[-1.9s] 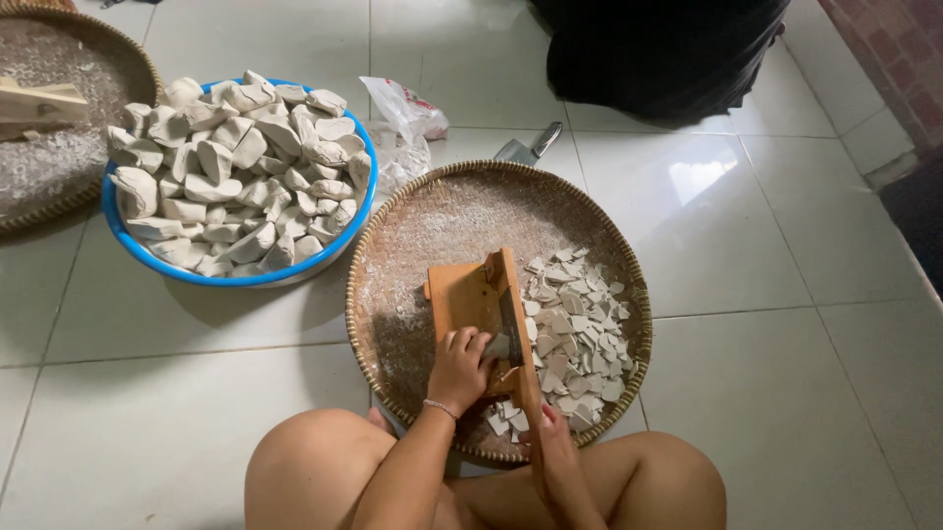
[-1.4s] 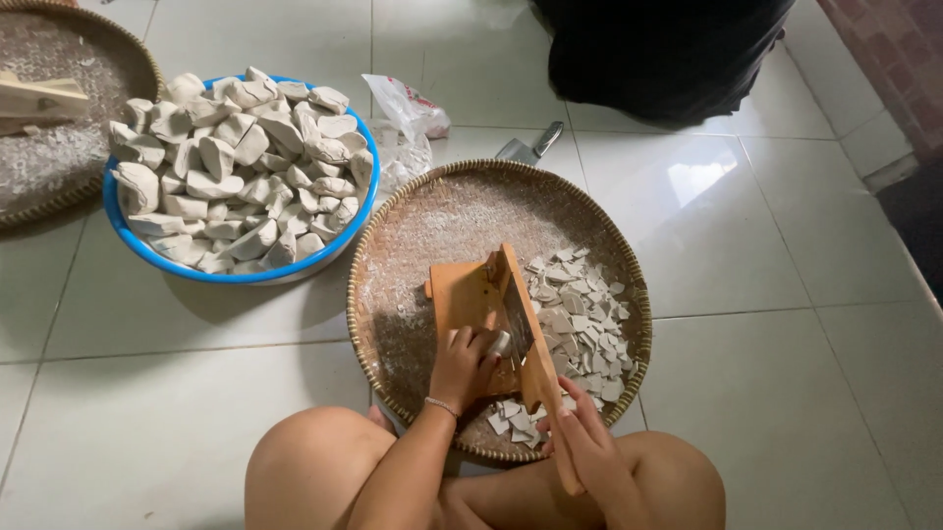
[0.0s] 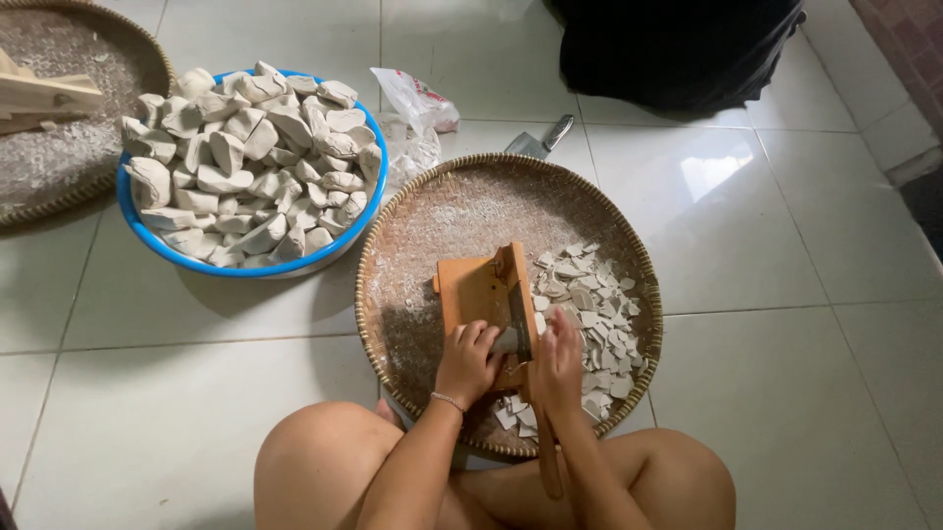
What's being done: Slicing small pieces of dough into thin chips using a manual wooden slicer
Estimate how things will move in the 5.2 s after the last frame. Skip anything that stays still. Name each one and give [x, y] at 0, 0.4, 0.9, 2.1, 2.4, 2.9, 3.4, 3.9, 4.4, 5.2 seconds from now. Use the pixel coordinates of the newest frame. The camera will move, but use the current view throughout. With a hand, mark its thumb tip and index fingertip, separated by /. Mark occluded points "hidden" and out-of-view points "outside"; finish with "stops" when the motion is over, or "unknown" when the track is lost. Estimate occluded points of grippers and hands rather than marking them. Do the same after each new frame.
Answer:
small grey-white dough chunk: [505, 340] [505, 340] [507, 341] [505, 338] [505, 337] [506, 337] [506, 337] [499, 324] stops
left hand: [502, 352]/[497, 330] [498, 351]/[496, 333] [496, 345]/[501, 325] [498, 350]/[494, 325] [490, 345]/[492, 328] [493, 347]/[494, 330] [493, 344]/[497, 329] [494, 334]/[488, 316] [489, 329]/[485, 319] [484, 329]/[485, 313]
right hand: [542, 338]/[550, 311] [539, 422]/[537, 407] [559, 399]/[559, 376] [544, 404]/[541, 408] [541, 421]/[543, 444] [556, 412]/[542, 433] [543, 414]/[536, 439] [534, 397]/[532, 419] [540, 395]/[530, 402] [548, 386]/[537, 407]

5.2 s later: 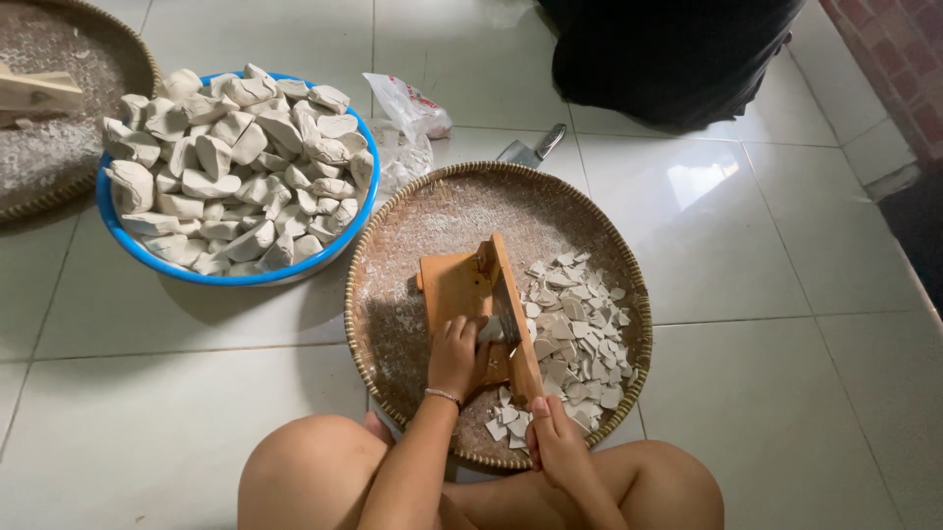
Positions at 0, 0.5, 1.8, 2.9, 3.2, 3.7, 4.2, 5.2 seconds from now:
right hand: [539, 398]/[527, 419] [526, 406]/[515, 422] [524, 408]/[519, 425] [532, 376]/[542, 347] [545, 325]/[558, 303] [500, 296]/[524, 267] [521, 318]/[537, 288] [555, 351]/[549, 345]

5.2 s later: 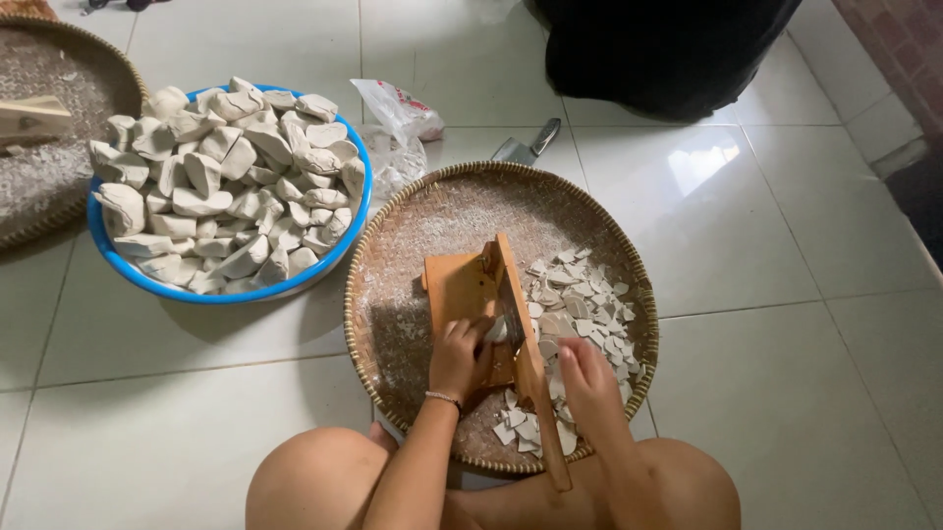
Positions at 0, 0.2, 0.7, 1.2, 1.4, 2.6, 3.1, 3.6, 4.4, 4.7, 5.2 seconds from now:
right hand: [559, 352]/[553, 346] [535, 293]/[535, 279] [520, 310]/[522, 291] [554, 405]/[533, 417] [552, 416]/[533, 428] [525, 322]/[529, 295] [547, 418]/[523, 428] [553, 419]/[537, 424] [533, 307]/[530, 281] [523, 324]/[524, 295] [548, 386]/[542, 378]

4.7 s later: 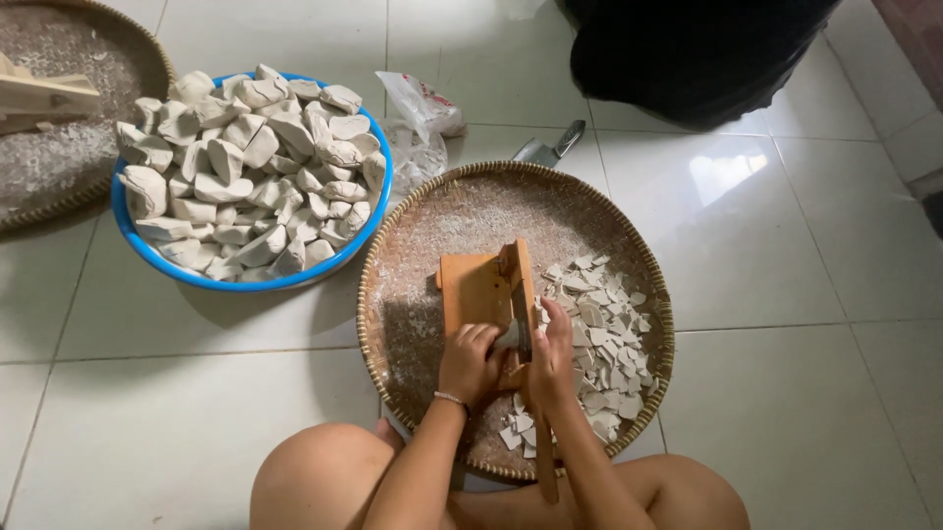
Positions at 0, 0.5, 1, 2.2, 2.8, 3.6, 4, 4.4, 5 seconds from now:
right hand: [538, 332]/[540, 302] [559, 397]/[553, 387] [551, 428]/[540, 425] [541, 349]/[555, 317] [558, 421]/[543, 413] [543, 329]/[558, 297] [530, 352]/[558, 315] [567, 399]/[557, 385] [586, 425]/[565, 413]

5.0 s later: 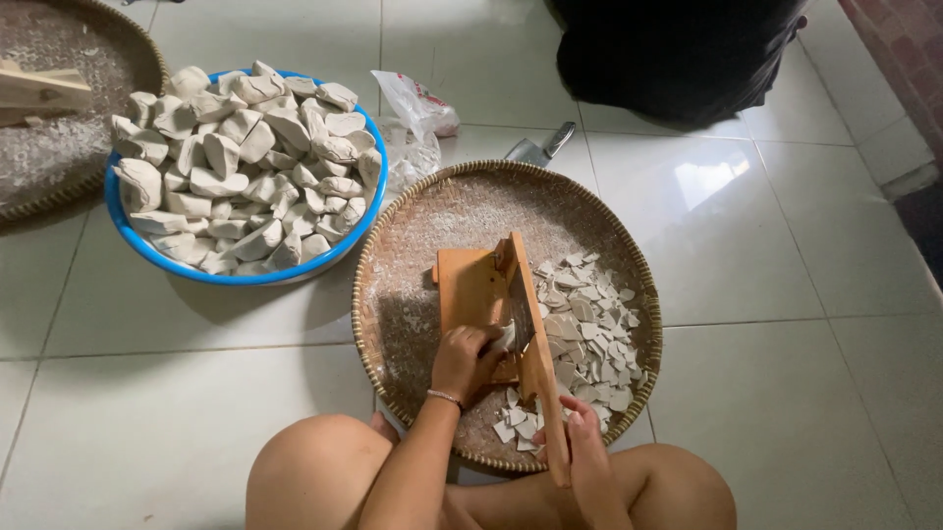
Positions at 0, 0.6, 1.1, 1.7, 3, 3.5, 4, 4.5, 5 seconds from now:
right hand: [577, 413]/[557, 403] [546, 311]/[555, 287] [521, 318]/[536, 291] [553, 398]/[549, 385] [531, 311]/[555, 285] [536, 352]/[552, 330] [559, 430]/[563, 407] [580, 338]/[591, 311] [531, 322]/[552, 291]

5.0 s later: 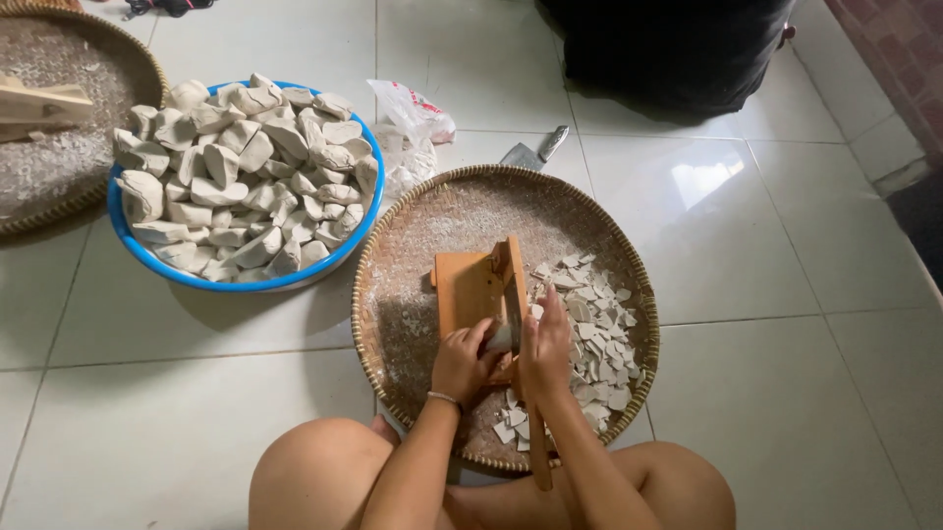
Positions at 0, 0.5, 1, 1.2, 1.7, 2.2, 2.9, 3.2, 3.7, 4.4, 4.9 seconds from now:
left hand: [502, 353]/[492, 320] [494, 350]/[491, 325] [493, 350]/[492, 335] [501, 350]/[497, 334] [501, 354]/[499, 340] [502, 353]/[496, 338] [488, 349]/[490, 337] [486, 351]/[489, 340] [502, 355]/[489, 352] [495, 347]/[496, 335] [484, 349]/[490, 338]
right hand: [527, 320]/[547, 289] [551, 372]/[549, 359] [552, 417]/[543, 422] [562, 397]/[554, 396] [537, 294]/[552, 266] [525, 317]/[546, 287] [546, 421]/[550, 400] [562, 377]/[566, 352] [530, 331]/[548, 303] [537, 405]/[543, 389] [547, 413]/[541, 396]

